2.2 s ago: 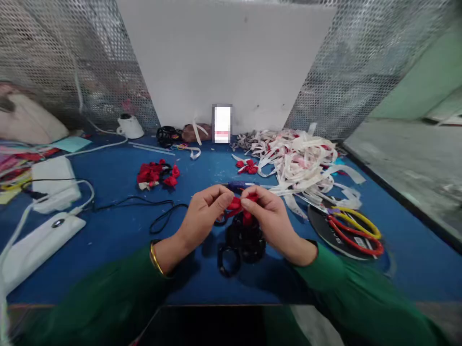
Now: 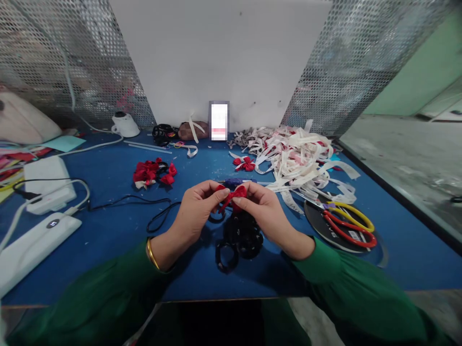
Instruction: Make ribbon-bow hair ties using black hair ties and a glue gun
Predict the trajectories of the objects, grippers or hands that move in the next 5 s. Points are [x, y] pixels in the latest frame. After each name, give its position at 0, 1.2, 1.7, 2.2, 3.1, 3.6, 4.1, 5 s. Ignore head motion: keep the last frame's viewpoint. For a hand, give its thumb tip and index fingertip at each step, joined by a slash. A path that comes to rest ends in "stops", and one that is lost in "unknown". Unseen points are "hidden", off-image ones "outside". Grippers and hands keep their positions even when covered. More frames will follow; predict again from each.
red ribbon bow on black hair tie: [232, 197] [233, 195] [168, 143] [153, 166] hidden hidden hidden hidden
blue glue gun: [235, 183] [235, 183] [235, 183] [235, 183] [235, 183] [245, 187] [258, 161] [238, 197]
black hair tie: hidden hidden hidden hidden hidden [242, 203] [224, 178] [209, 168]
left hand: [233, 189]/[227, 196] [237, 194]/[230, 202] [165, 145]/[162, 143] [159, 166]/[155, 167] [244, 226]/[247, 224] [237, 215]/[239, 216] [225, 180]/[224, 181] [218, 178]/[217, 165]
right hand: [233, 197]/[238, 200] [232, 200]/[236, 199] [241, 188]/[241, 185] [258, 172]/[257, 173] [257, 175]/[256, 178] [239, 191]/[254, 197] [254, 170]/[248, 177] [242, 203]/[243, 198]

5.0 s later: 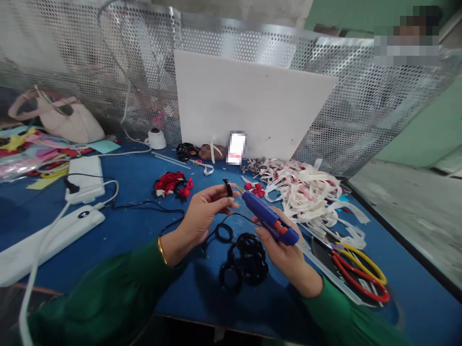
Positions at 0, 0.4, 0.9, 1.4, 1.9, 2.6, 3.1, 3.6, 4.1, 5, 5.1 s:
left hand: [236, 199]/[236, 187] [237, 197]/[237, 191] [241, 202]/[241, 191] [238, 202]/[237, 183] [237, 199]/[234, 179] [237, 200]/[236, 179] [237, 201]/[236, 180] [237, 201]/[236, 179] [236, 199]/[234, 178] stops
right hand: [255, 226]/[256, 221] [253, 227]/[256, 221] [257, 224]/[258, 220] [256, 226]/[257, 222] [251, 228]/[255, 226] [251, 227]/[256, 230] [251, 228]/[257, 232] [251, 228]/[257, 232] [251, 228]/[257, 231] [252, 228]/[253, 228] [253, 227]/[253, 227]

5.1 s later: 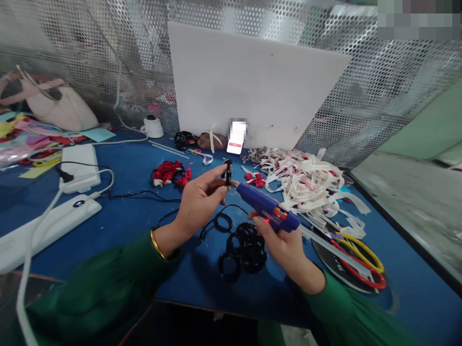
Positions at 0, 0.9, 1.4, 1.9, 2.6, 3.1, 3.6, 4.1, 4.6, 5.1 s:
blue glue gun: [266, 207] [275, 200] [254, 202] [257, 215] stops
black hair tie: [228, 173] [226, 173] [227, 178] [230, 180] [232, 183] [231, 182] [229, 183] [231, 185] [237, 188] [239, 192]
red ribbon bow: [258, 180] [258, 180] [258, 180] [258, 180] [265, 173] [256, 205] [254, 199] [251, 198] [258, 201] [255, 207]
left hand: [229, 189]/[231, 164] [232, 186]/[228, 164] [234, 188]/[232, 173] [236, 193]/[235, 176] [238, 194]/[237, 178] [241, 194]/[235, 177] [240, 195]/[234, 178] [242, 199]/[236, 178] [241, 201]/[243, 180] [240, 206]/[246, 187]
right hand: [253, 217]/[252, 217] [263, 206]/[256, 211] [250, 198]/[251, 207] [266, 195]/[267, 197] [269, 177]/[267, 179] [255, 200]/[252, 200] [255, 190]/[246, 195] [244, 196]/[247, 198] [251, 196]/[253, 198] [248, 198]/[249, 201]

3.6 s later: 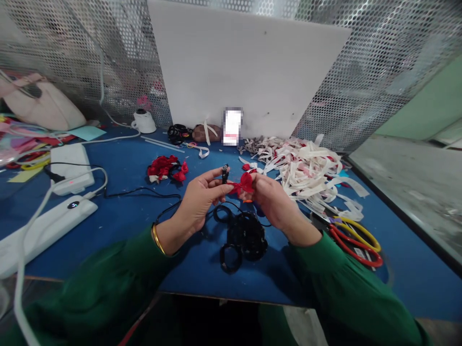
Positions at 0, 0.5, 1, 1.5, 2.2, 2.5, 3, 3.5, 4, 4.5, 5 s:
black hair tie: [225, 174] [227, 176] [234, 179] [236, 183] [236, 184] [236, 186] [237, 179] [238, 180] hidden hidden hidden
red ribbon bow: [243, 185] [241, 185] [247, 187] [246, 194] [248, 192] [246, 192] [247, 191] [248, 193] [248, 192] [243, 189] [230, 182]
left hand: [237, 186]/[230, 169] [239, 190]/[233, 169] [238, 191]/[240, 171] [237, 197]/[243, 178] [239, 198]/[248, 178] [241, 192]/[244, 184] [241, 191]/[240, 187] [244, 190]/[241, 188] [243, 190]/[241, 187] [243, 189]/[240, 187] [239, 181]/[236, 179]
right hand: [252, 180]/[244, 185] [241, 186]/[244, 189] [248, 186]/[251, 188] [245, 188]/[247, 192] [242, 187]/[247, 190] [242, 187]/[247, 189] [241, 189]/[246, 188] [240, 190]/[247, 188] [241, 190]/[248, 187] [242, 188]/[247, 187] [255, 186]/[255, 188]

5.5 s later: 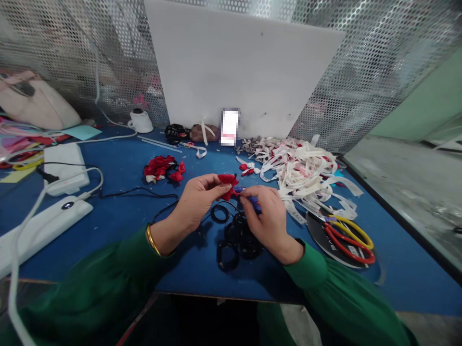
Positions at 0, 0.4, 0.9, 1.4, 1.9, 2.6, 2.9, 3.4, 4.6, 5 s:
red ribbon bow: [228, 185] [229, 186] [229, 183] [229, 185] [229, 185] [243, 200] stops
left hand: [237, 185]/[234, 182] [238, 185]/[233, 183] [236, 180]/[233, 184] [237, 184]/[234, 183] [239, 186]/[233, 183] [246, 205]/[243, 210] [246, 202]/[244, 200] [241, 199]/[240, 190] stops
right hand: [244, 198]/[242, 198] [243, 198]/[240, 199] [242, 200]/[239, 201] [241, 201]/[238, 202] [241, 202]/[237, 203] [242, 199]/[243, 187] [249, 190]/[247, 196] [242, 195]/[245, 205] [244, 193]/[245, 201] [242, 196]/[245, 204]

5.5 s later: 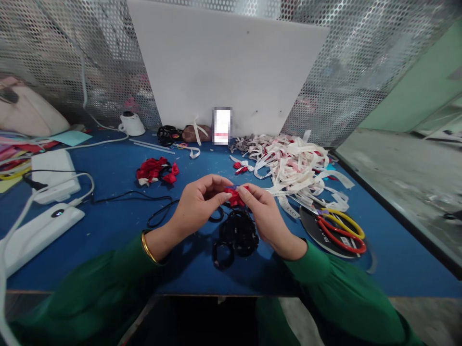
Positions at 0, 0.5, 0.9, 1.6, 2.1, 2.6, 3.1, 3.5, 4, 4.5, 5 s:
red ribbon bow: [236, 197] [238, 199] [237, 199] [238, 198] [238, 199] [237, 197] [238, 199] [236, 192] [229, 198] stops
left hand: [235, 195]/[233, 187] [235, 198]/[234, 190] [234, 196]/[233, 188] [234, 196]/[233, 188] [235, 197]/[234, 188] [234, 196]/[233, 187] [235, 199]/[234, 189] [233, 191]/[229, 184] [236, 192]/[229, 206] [235, 195]/[224, 203] [236, 194]/[231, 201]
right hand: [237, 187]/[237, 200] [236, 192]/[239, 201] [240, 186]/[240, 202] [237, 189]/[237, 202] [237, 190]/[236, 202] [243, 186]/[239, 199] [236, 192]/[239, 202] [243, 186]/[240, 196] [234, 195]/[232, 195] stops

